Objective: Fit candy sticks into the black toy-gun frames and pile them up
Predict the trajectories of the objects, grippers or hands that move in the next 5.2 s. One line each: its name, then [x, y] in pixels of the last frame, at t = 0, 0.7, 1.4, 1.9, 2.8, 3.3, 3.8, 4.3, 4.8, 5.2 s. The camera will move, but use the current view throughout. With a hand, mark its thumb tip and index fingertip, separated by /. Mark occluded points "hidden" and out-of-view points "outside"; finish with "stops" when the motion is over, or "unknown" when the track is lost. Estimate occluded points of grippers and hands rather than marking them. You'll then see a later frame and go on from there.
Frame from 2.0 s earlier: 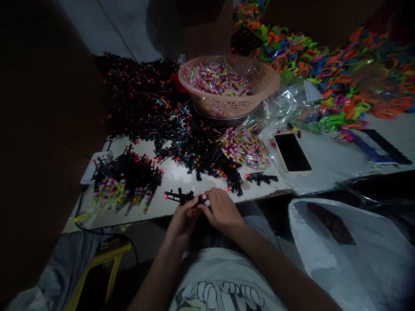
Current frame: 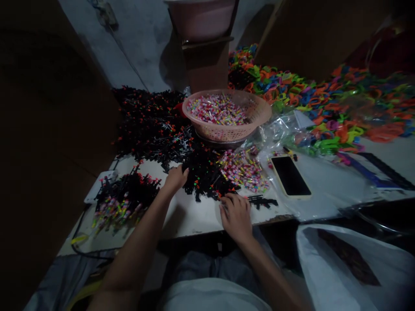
black toy-gun frame: hidden hidden hidden hidden hidden [181, 208] [173, 212] [188, 226] [182, 215] [180, 219]
candy stick: hidden hidden hidden hidden hidden hidden [219, 207] [219, 213] [207, 229] [208, 228]
left hand: [188, 170]/[183, 167] [156, 211]/[152, 193] [158, 190]/[157, 179] [192, 174]/[192, 167] [195, 204]/[183, 187] [185, 207]/[180, 201] [177, 211]/[171, 209] [199, 226]/[198, 222] [199, 225]/[195, 217] [200, 227]/[194, 220]
right hand: [223, 207]/[220, 201] [223, 208]/[221, 202] [223, 208]/[221, 203] [223, 208]/[220, 204] [252, 188]/[255, 179] [243, 190]/[247, 187] [225, 209]/[221, 207] [217, 215]/[214, 211] [208, 229]/[206, 225] [208, 230]/[207, 228]

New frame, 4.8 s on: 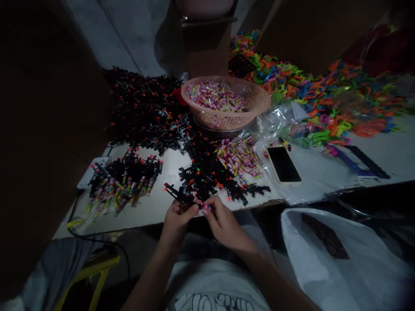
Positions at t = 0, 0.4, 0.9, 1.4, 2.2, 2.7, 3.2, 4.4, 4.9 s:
black toy-gun frame: [181, 196] [179, 200] [179, 200] [180, 201] [179, 201] [181, 202] [130, 170] hidden hidden
black toy-gun frame: hidden hidden hidden hidden hidden hidden hidden [190, 215] [182, 197]
left hand: [198, 205]/[193, 199] [199, 207]/[193, 201] [200, 207]/[191, 200] [199, 206]/[193, 201] [199, 203]/[196, 199] [199, 201]/[200, 199] [140, 171]/[133, 168] [191, 205]/[193, 202] [193, 202]/[193, 198]
right hand: [207, 209]/[204, 205] [206, 209]/[205, 208] [208, 209]/[204, 209] [210, 210]/[203, 209] [197, 214]/[200, 202] [200, 210]/[201, 214] [244, 176]/[246, 169] [205, 206]/[196, 199] [200, 209]/[197, 201]

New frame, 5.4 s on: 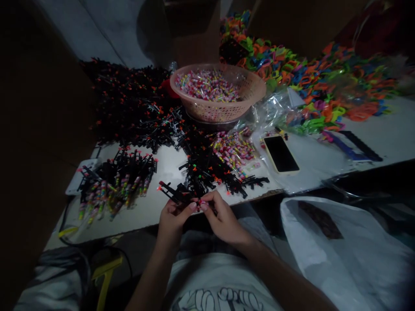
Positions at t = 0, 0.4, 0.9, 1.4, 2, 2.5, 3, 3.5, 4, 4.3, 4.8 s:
black toy-gun frame: [177, 196] [176, 197] [182, 200] [172, 193] [129, 178] hidden hidden hidden hidden hidden hidden
black toy-gun frame: hidden hidden hidden hidden hidden [182, 193] [181, 202] [183, 198] [181, 198] [182, 202] [187, 202]
candy stick: hidden hidden hidden hidden hidden [217, 189] [204, 203] [208, 202] [208, 203] [210, 203] [209, 207]
left hand: [196, 204]/[191, 197] [197, 203]/[191, 197] [199, 201]/[196, 197] [188, 195]/[186, 192] [143, 181]/[136, 173] [187, 194]/[182, 182] [183, 199]/[179, 195] [201, 204]/[198, 198] [203, 205]/[199, 199] [205, 206]/[200, 201] [205, 207]/[201, 204]
right hand: [203, 205]/[202, 203] [205, 206]/[205, 206] [204, 208]/[202, 211] [203, 202]/[206, 188] [245, 167]/[248, 167] [222, 190]/[217, 188] [204, 205]/[203, 198] [210, 203]/[207, 201] [211, 204]/[208, 202] [212, 205]/[209, 202] [209, 210]/[206, 206]

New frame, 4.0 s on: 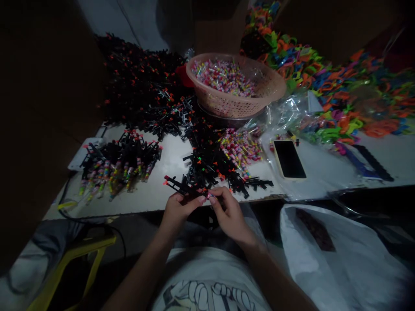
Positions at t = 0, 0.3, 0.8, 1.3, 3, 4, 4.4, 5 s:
black toy-gun frame: [184, 188] [184, 192] [188, 193] [190, 193] [119, 157] hidden hidden hidden
black toy-gun frame: hidden hidden hidden hidden hidden [177, 189] [187, 211] [178, 195]
candy stick: hidden hidden hidden hidden hidden [216, 189] [203, 203] [205, 197]
left hand: [205, 198]/[201, 191] [206, 199]/[202, 193] [206, 200]/[202, 197] [206, 198]/[206, 195] [124, 151]/[121, 154] [176, 195]/[176, 182] [184, 207]/[191, 201] [196, 201]/[188, 193]
right hand: [213, 198]/[210, 196] [215, 199]/[212, 196] [210, 204]/[208, 199] [207, 205]/[206, 200] [244, 171]/[243, 166] [214, 190]/[209, 186] [202, 204]/[194, 199] [207, 201]/[205, 194]

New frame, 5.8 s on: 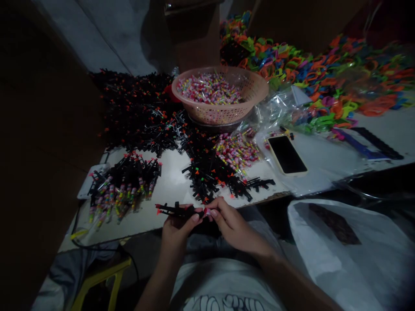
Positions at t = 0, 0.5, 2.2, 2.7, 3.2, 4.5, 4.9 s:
black toy-gun frame: [178, 212] [178, 210] [104, 178] hidden hidden hidden hidden
black toy-gun frame: hidden hidden hidden [196, 193] [186, 198] [181, 198] [183, 200]
candy stick: hidden hidden hidden hidden [237, 174] [207, 206] [207, 207]
left hand: [198, 214]/[189, 207] [197, 211]/[191, 205] [122, 176]/[111, 169] [202, 193]/[191, 180] [189, 196]/[182, 185] [200, 205]/[197, 200] [200, 207]/[197, 201]
right hand: [211, 211]/[206, 213] [205, 222]/[204, 215] [243, 175]/[241, 171] [243, 174]/[245, 170] [232, 180]/[230, 173] [208, 208]/[207, 207] [209, 210]/[208, 210]

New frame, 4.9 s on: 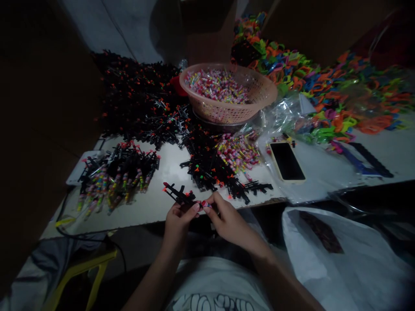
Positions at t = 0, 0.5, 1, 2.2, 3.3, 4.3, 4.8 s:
candy stick: hidden hidden hidden [248, 177] [210, 207] [207, 212] hidden
left hand: [198, 204]/[194, 199] [201, 206]/[197, 202] [200, 204]/[198, 199] [195, 214]/[191, 191] [200, 206]/[190, 194] [202, 205]/[201, 203] unknown
right hand: [207, 209]/[206, 209] [210, 210]/[208, 210] [204, 211]/[203, 209] [246, 181]/[247, 177] [213, 211]/[211, 206] [205, 213]/[205, 215] unknown

